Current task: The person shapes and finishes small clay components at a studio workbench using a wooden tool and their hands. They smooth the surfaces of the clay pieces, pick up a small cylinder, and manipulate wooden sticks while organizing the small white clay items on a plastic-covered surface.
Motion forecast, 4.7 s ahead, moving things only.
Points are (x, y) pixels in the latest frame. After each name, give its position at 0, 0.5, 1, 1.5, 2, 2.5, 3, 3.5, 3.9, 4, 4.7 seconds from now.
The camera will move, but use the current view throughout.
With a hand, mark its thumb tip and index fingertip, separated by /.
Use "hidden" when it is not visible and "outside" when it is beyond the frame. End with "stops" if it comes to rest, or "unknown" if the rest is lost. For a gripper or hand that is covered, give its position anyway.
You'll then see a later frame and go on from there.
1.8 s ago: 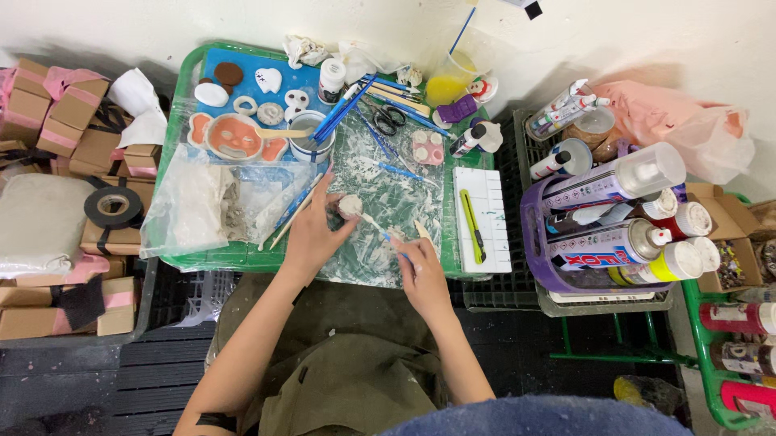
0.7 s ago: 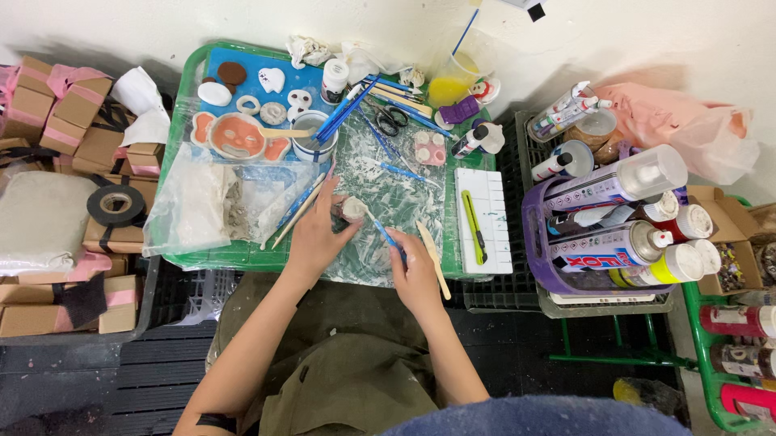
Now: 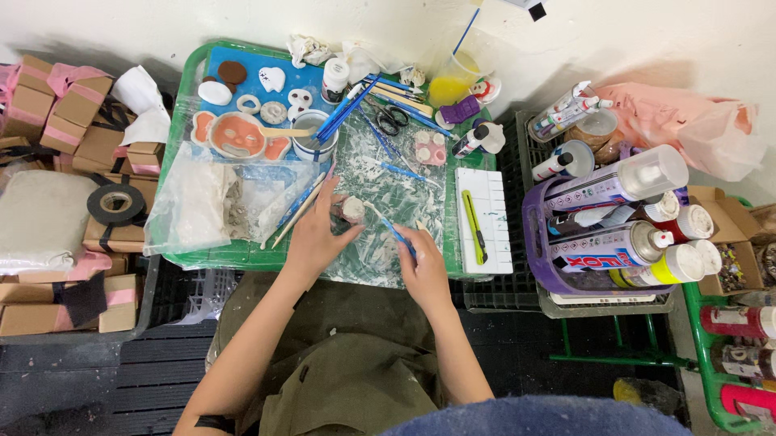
blue sculpting tool with clay-coated tip: (393, 230) (391, 227) (390, 232) (392, 228) (393, 240) (383, 233) (388, 228) (405, 233) (419, 252) (421, 253) (421, 260)
right hand: (401, 244)/(398, 229) (404, 239)/(396, 223) (400, 241)/(390, 230) (404, 240)/(394, 224) (409, 251)/(399, 236) (397, 249)/(385, 235) (399, 239)/(389, 227) (417, 246)/(407, 231) (428, 262)/(422, 248) (430, 264)/(425, 250) (428, 270)/(424, 255)

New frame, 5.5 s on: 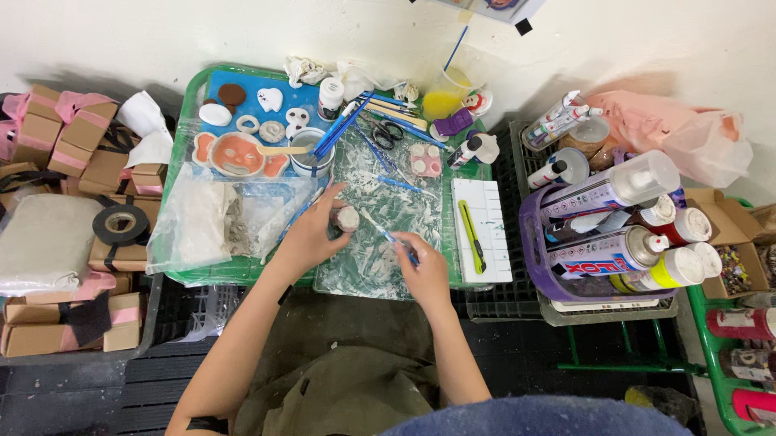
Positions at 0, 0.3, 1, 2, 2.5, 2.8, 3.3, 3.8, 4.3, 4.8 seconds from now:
blue sculpting tool with clay-coated tip: (389, 237) (383, 243) (379, 230) (367, 227) (380, 224) (390, 249) (408, 225) (418, 235) stops
right hand: (397, 246)/(395, 236) (392, 254)/(388, 243) (391, 240)/(387, 232) (394, 240)/(388, 234) (401, 235)/(397, 228) (408, 258)/(402, 248) (412, 233)/(415, 222) (355, 234)/(363, 230) (362, 228)/(364, 221) (358, 230)/(360, 222)

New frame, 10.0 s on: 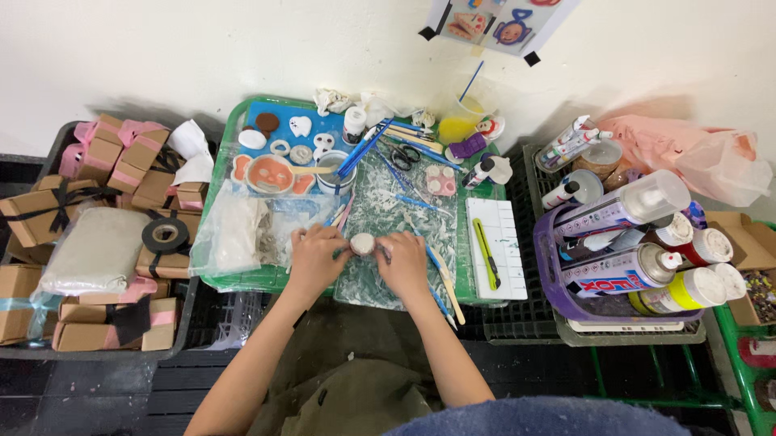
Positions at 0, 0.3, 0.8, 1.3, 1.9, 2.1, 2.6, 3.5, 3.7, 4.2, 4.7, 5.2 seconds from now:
left hand: (352, 252)/(348, 248) (351, 253)/(347, 249) (349, 252)/(347, 248) (350, 253)/(347, 249) (354, 255)/(353, 247) (353, 255)/(353, 247) (349, 255)/(349, 245) (340, 264)/(340, 253) (342, 265)/(339, 250) (347, 262)/(342, 244) (355, 259)/(353, 253) (353, 260)/(350, 251)
right hand: (377, 251)/(377, 243) (376, 252)/(377, 245) (377, 249)/(379, 242) (377, 254)/(379, 248) (382, 256)/(384, 249) (383, 258)/(385, 251) (375, 260)/(379, 252) (355, 262)/(365, 239) (354, 264)/(370, 221) (358, 263)/(375, 215) (365, 259)/(376, 216) (359, 261)/(372, 219)

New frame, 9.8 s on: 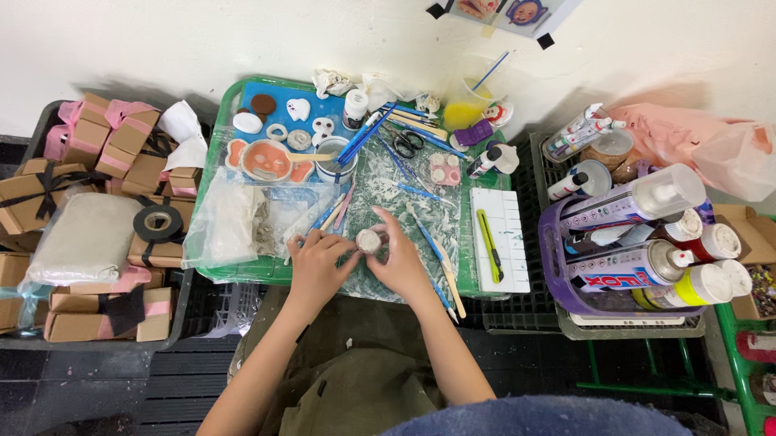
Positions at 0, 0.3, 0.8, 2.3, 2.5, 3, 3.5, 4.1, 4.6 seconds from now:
small clay-topped cylinder jar: (369, 241) (373, 246) (383, 253) (393, 152) stops
wooden modeling knife: (450, 280) (450, 280) (450, 280) hidden hidden hidden (454, 277) (462, 264) (456, 254)
left hand: (357, 254)/(352, 249) (358, 258)/(354, 250) (365, 266)/(362, 254) (353, 264)/(353, 250) (350, 264)/(351, 251) (343, 269)/(342, 254) (322, 266)/(320, 248) (332, 269)/(331, 252) (331, 271)/(331, 253)
right hand: (366, 255)/(376, 206) (370, 260)/(382, 212) (373, 264)/(391, 219) (382, 160)/(404, 124) (384, 167)/(407, 124) (442, 261)/(451, 239) (455, 294)/(472, 274) (465, 269)/(478, 254) (452, 276)/(466, 250)

